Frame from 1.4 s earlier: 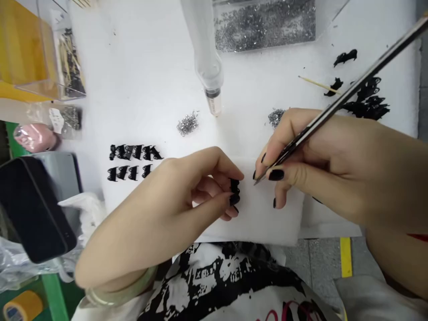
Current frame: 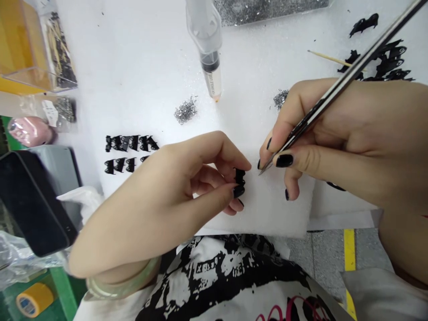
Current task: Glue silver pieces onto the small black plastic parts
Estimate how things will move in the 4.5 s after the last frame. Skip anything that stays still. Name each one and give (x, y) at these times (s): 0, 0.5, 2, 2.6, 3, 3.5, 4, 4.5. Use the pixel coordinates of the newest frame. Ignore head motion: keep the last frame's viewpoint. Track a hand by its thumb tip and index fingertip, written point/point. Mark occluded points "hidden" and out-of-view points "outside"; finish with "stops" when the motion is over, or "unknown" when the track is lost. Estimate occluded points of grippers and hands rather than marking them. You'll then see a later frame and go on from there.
metal tweezers with yellow end: (348, 78) (325, 94) (321, 98) (321, 92) (323, 89) (322, 87) (316, 90) (316, 88)
left hand: (234, 183)/(246, 180) (235, 185)/(238, 178) (233, 184)/(232, 184) stops
right hand: (285, 152)/(269, 153) (252, 141)/(252, 146) (247, 154)/(261, 153) (251, 144)/(258, 154) (251, 145)/(251, 147) (246, 145)/(253, 138) (254, 148)/(256, 149) (252, 148)/(254, 151)

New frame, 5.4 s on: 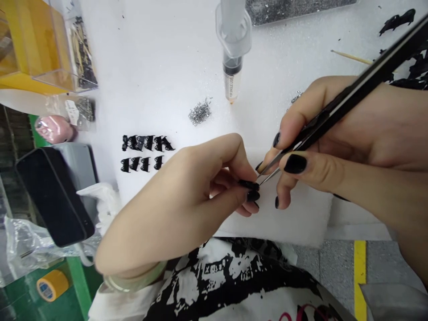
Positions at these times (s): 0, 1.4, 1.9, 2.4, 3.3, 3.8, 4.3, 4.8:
small black plastic part: (249, 185) (249, 185) (247, 184) (253, 190) (276, 247) hidden (219, 216) (197, 169)
left hand: (242, 188)/(248, 191) (243, 187)/(252, 189) (244, 190)/(249, 190) (245, 193)/(251, 189) (254, 232)/(295, 265) unknown

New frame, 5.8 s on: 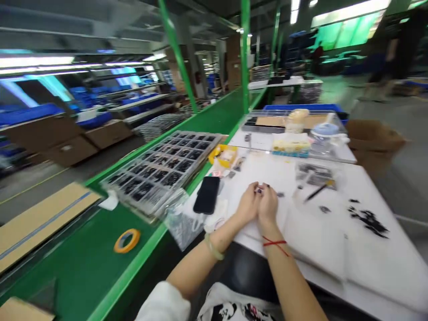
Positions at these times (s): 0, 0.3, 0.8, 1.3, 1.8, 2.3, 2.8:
bunch of small black plastic parts: hidden hidden hidden (258, 205) (263, 210) (247, 202) (240, 201)
left hand: (256, 183)/(255, 180) (238, 178)/(238, 176) (231, 178)/(232, 176) (234, 181)/(237, 180) (235, 184)/(239, 182) (239, 183)/(246, 183) (231, 185)/(240, 184)
right hand: (251, 182)/(256, 179) (242, 195)/(247, 187) (250, 203)/(255, 198) (254, 196)/(256, 188) (257, 216)/(257, 210) (248, 198)/(247, 195) (264, 216)/(267, 214)

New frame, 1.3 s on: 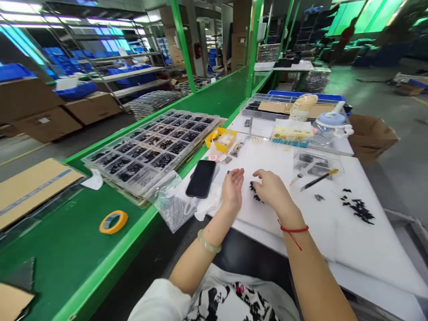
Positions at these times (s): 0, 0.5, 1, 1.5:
bunch of small black plastic parts: (255, 192) (260, 197) (245, 188) (238, 187)
left hand: (232, 167)/(236, 166) (234, 169)/(237, 168) (238, 169)/(245, 169) (229, 170)/(238, 170)
right hand: (251, 183)/(255, 175) (253, 202)/(253, 196) (246, 184)/(245, 181) (260, 203)/(263, 201)

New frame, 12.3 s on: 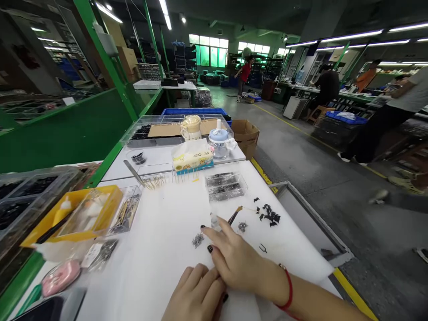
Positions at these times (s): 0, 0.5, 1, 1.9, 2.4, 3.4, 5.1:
glue syringe with orange needle: (214, 219) (244, 227) (232, 238) (230, 236) (227, 240) (229, 236) (229, 244)
right hand: (217, 244)/(203, 229) (239, 254)/(232, 250) (224, 274)/(220, 273) (221, 272)/(209, 266) (219, 272)/(210, 265) (221, 260)/(218, 248) (219, 282)/(220, 256)

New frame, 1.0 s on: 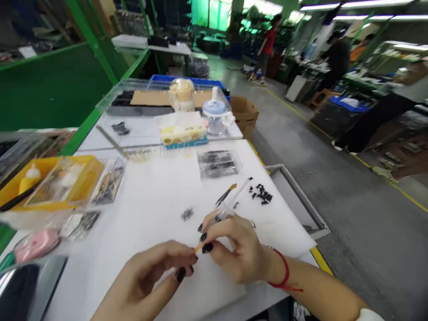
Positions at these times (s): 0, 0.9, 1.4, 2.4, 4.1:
left hand: (190, 262)/(196, 254) (187, 261)/(189, 263) (186, 261)/(185, 266) (182, 257)/(186, 258) (171, 267)/(173, 270)
right hand: (213, 247)/(208, 247) (211, 244)/(198, 240) (208, 244)/(199, 238) (211, 233)/(208, 222) (208, 254)/(210, 230)

